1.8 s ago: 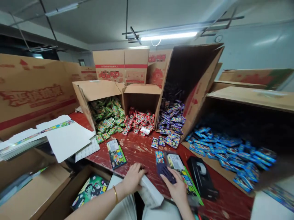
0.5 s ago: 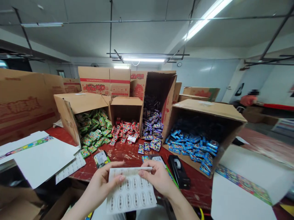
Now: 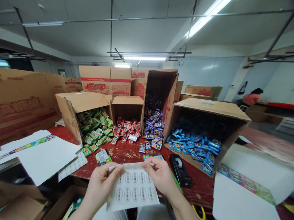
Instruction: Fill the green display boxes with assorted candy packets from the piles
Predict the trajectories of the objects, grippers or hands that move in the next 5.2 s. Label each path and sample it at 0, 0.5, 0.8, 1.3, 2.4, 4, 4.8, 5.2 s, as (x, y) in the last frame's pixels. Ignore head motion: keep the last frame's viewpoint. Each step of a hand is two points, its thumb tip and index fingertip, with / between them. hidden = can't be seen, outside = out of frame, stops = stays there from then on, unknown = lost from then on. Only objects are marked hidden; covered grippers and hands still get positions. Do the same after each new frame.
white sticker sheet: (133, 186) (132, 189) (128, 191) (133, 190) (135, 194) (136, 179) stops
dark purple plastic discs: hidden hidden (149, 183) (154, 183) (139, 187) stops
green candy display box: (104, 158) (104, 158) (104, 158) (104, 158) (104, 158) (100, 208) outside outside
left hand: (122, 167)/(120, 176) (119, 170)/(113, 184) (122, 180)/(118, 186) (126, 182)/(121, 192) (134, 186)/(131, 185) (102, 182)/(98, 179) (127, 210)/(118, 204) (132, 214)/(117, 199)
right hand: (142, 162)/(145, 172) (146, 164)/(150, 175) (147, 175)/(147, 175) (153, 193)/(150, 177) (147, 179)/(145, 168) outside/(136, 183) (121, 196)/(123, 167) (121, 198)/(122, 177)

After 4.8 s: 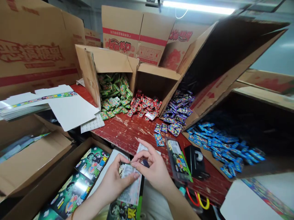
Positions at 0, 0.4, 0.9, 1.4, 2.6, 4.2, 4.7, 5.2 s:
green candy display box: (127, 194) (130, 194) (149, 158) (129, 181) (132, 202) hidden (263, 194) (281, 199)
left hand: (136, 173)/(128, 165) (140, 178)/(128, 162) (119, 178)/(129, 158) (131, 158)/(121, 148) (133, 163)/(134, 167) unknown
right hand: (133, 163)/(138, 140) (134, 164)/(135, 147) (165, 150)/(166, 142) (156, 176)/(168, 162) (145, 167)/(150, 155) unknown

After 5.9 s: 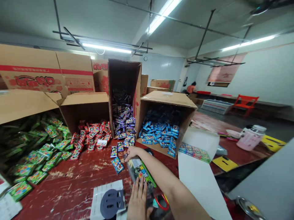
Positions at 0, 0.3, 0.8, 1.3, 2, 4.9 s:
green candy display box: (140, 174) (141, 172) outside outside outside (100, 215)
left hand: (148, 204)/(146, 181) (143, 187)/(138, 167) (125, 214)/(127, 189) unknown

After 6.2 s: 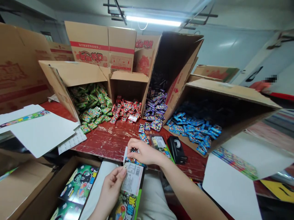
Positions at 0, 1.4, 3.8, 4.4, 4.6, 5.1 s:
green candy display box: (129, 193) hidden (111, 180) (119, 196) (118, 194) (113, 177)
red candy packets: hidden hidden (131, 126) (112, 166) (115, 165) hidden
right hand: (129, 155)/(130, 156) (152, 135)/(152, 132) (134, 124)/(132, 124) (114, 163)/(112, 161) (121, 171)/(119, 166) (98, 135)/(99, 130)

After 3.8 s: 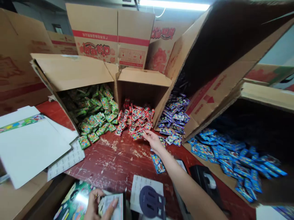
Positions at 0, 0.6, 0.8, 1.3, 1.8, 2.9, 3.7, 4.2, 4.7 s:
green candy display box: (112, 209) outside outside (114, 212) outside outside outside outside outside
red candy packets: (139, 134) (113, 195) (118, 193) hidden hidden hidden hidden hidden hidden
green candy packets: hidden hidden hidden (100, 135) (128, 152) (137, 187) (129, 206) hidden hidden
left hand: (116, 194)/(106, 189) (123, 203)/(109, 188) (120, 203)/(114, 194) (113, 197)/(107, 198) (120, 195)/(113, 191) (129, 206)/(120, 190) (123, 211)/(119, 202) (120, 210)/(111, 192) (118, 213)/(118, 213)
right hand: (142, 133)/(140, 132) (116, 192)/(115, 187) (124, 205)/(123, 194) (100, 140)/(102, 135) (135, 152)/(135, 146) (132, 183)/(128, 172) outside/(136, 207) (135, 212)/(140, 195) (124, 215)/(125, 214)

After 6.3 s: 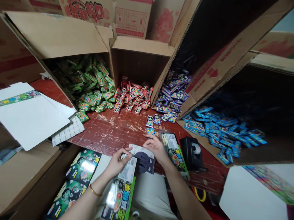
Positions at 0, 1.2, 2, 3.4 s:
green candy display box: (120, 189) (136, 154) (124, 201) (128, 202)
left hand: (131, 154)/(129, 155) (102, 192)/(115, 167) (125, 172)/(122, 168) (138, 175)/(131, 168)
right hand: (144, 144)/(146, 135) (157, 147)/(159, 136) (135, 173)/(145, 162) (142, 167)/(144, 161)

